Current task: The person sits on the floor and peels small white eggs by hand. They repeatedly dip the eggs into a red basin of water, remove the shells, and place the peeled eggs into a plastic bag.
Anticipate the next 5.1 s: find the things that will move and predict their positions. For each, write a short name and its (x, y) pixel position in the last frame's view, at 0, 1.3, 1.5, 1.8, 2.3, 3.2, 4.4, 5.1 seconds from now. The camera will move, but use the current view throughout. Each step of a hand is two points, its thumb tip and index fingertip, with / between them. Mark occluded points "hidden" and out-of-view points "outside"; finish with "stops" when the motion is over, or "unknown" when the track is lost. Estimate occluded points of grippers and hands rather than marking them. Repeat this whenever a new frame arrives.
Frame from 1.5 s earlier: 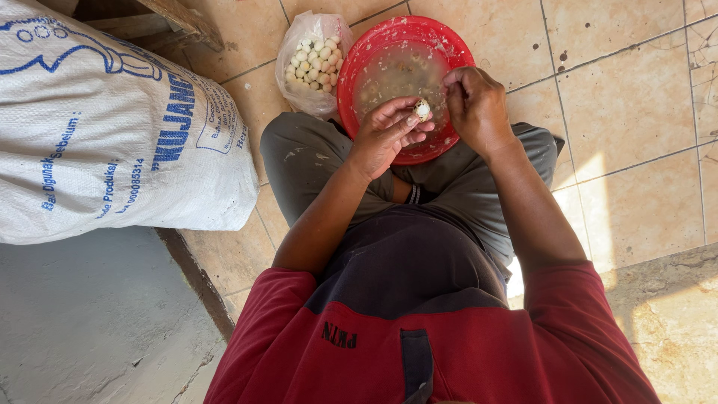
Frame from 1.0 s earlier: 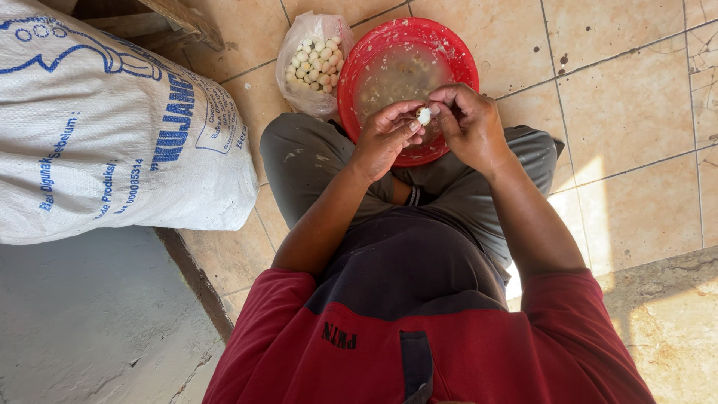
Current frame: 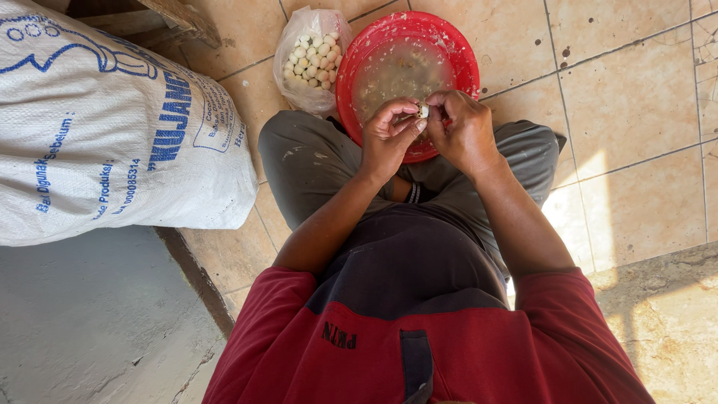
left hand: (421, 125)/(417, 112) (404, 113)/(405, 97) (408, 118)/(410, 101) (417, 125)/(416, 113) (416, 128)/(415, 115) (409, 120)/(411, 109) (416, 120)/(425, 105) (404, 112)/(415, 102)
right hand: (430, 108)/(434, 103) (439, 105)/(436, 99) (424, 110)/(423, 104) (431, 107)/(428, 105) (438, 106)/(437, 105) (428, 118)/(430, 112) (438, 111)/(444, 108) (449, 104)/(444, 103)

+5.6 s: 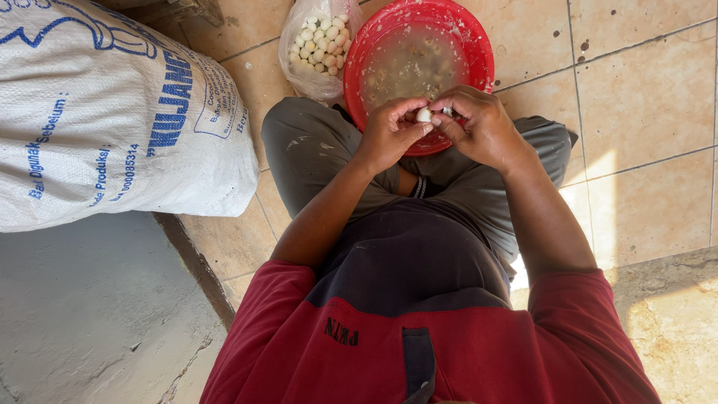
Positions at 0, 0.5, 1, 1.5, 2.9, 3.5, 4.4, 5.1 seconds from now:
small white quail egg: (424, 114) (429, 111) (418, 105) (354, 67) hidden hidden hidden hidden
left hand: (429, 126)/(429, 101) (433, 122)/(434, 97) (408, 99)/(421, 93) (350, 53)/(354, 52) (383, 67)/(385, 60) (370, 78)/(386, 69) (374, 85)/(385, 76) (414, 113)/(417, 95)
right hand: (434, 117)/(435, 108) (444, 104)/(443, 96) (464, 87)/(456, 85) (428, 115)/(425, 109) (393, 147)/(394, 140) (395, 145)/(398, 136) (393, 132)/(392, 127) (433, 100)/(429, 97)

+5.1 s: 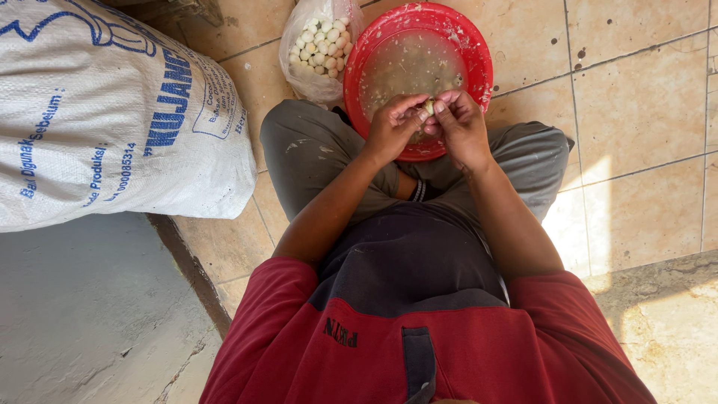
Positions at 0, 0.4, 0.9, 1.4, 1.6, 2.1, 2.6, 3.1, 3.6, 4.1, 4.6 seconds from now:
right hand: (440, 103)/(437, 100) (445, 111)/(448, 105) (448, 111)/(452, 107) (444, 114)/(445, 107) (444, 115)/(447, 109) (454, 107)/(452, 99) (447, 112)/(450, 108) (442, 115)/(444, 108) (446, 123)/(448, 115) (449, 119)/(455, 112) (450, 115)/(452, 109)

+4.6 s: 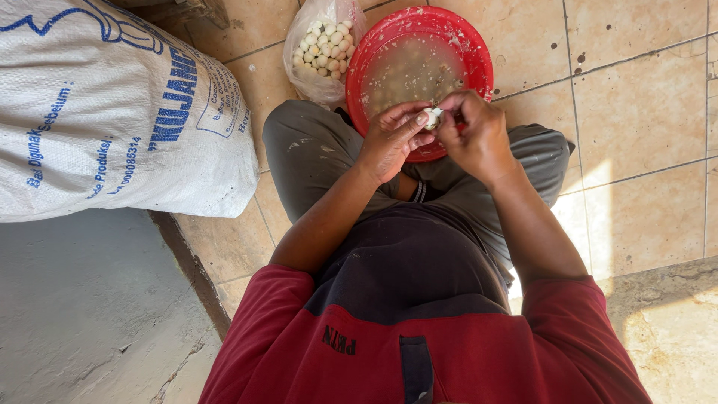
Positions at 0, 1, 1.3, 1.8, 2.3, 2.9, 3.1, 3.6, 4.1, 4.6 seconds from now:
left hand: (420, 119)/(428, 105) (422, 122)/(420, 100) (428, 128)/(429, 108) (430, 127)/(432, 104) (432, 128)/(429, 105) (433, 133)/(434, 112) (428, 126)/(434, 103) (432, 131)/(430, 107) (433, 129)/(433, 103) (426, 128)/(432, 107)

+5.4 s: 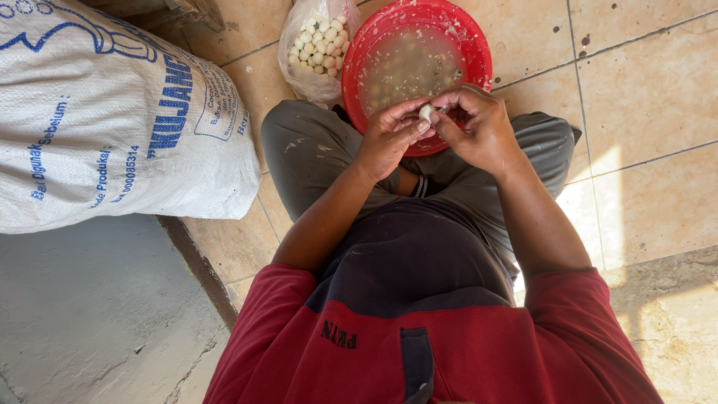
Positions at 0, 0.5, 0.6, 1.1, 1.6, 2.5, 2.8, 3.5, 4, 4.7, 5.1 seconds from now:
small white quail egg: (426, 113) (431, 116) (431, 119) (431, 118) (426, 121) (429, 110) (429, 113) (420, 112) (414, 109) (413, 116) (329, 62)
left hand: (422, 122)/(430, 100) (429, 127)/(434, 104) (427, 127)/(435, 106) (428, 125)/(436, 104) (430, 131)/(431, 107) (424, 118)/(432, 97) (429, 125)/(432, 100) (410, 109)/(421, 98) (411, 111)/(415, 107) (404, 112)/(416, 101) (321, 44)/(330, 47)
right hand: (436, 115)/(440, 108) (442, 112)/(445, 107) (447, 111)/(447, 109) (450, 114)/(452, 109) (436, 124)/(437, 118) (448, 103)/(444, 101) (439, 115)/(436, 107) (458, 92)/(455, 89) (424, 117)/(424, 108) (443, 102)/(439, 95) (416, 127)/(411, 122)

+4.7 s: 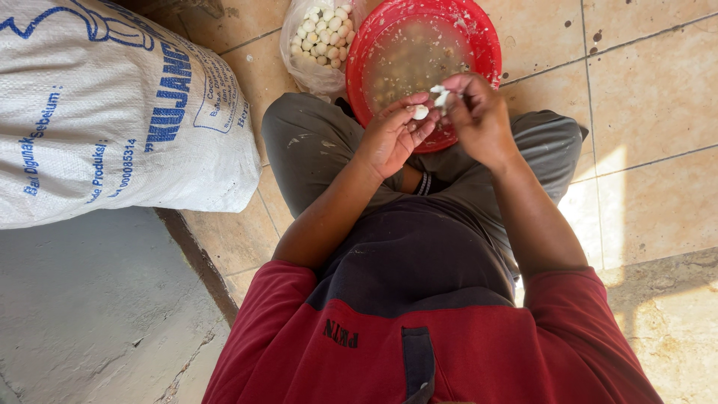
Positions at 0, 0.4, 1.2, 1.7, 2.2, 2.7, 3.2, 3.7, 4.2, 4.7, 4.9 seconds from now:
small white quail egg: (418, 112) (332, 51) hidden hidden hidden hidden hidden hidden hidden hidden hidden
left hand: (410, 108)/(422, 97) (324, 31)/(334, 35) (396, 93)/(400, 74) (397, 83)/(392, 69) (404, 98)/(403, 88) (401, 91)/(404, 83) (400, 82)/(404, 75) (383, 82)/(375, 70) (373, 69)/(364, 67) (373, 59)/(371, 59) (380, 65)/(374, 54)
right hand: (451, 99)/(447, 91) (420, 121)/(414, 117) (419, 106)/(414, 98) (420, 121)/(419, 102) (401, 140)/(397, 136) (386, 150)/(383, 144) (396, 144)/(394, 135) (403, 132)/(406, 126) (396, 143)/(395, 133) (396, 135)/(399, 122) (398, 126)/(398, 112)

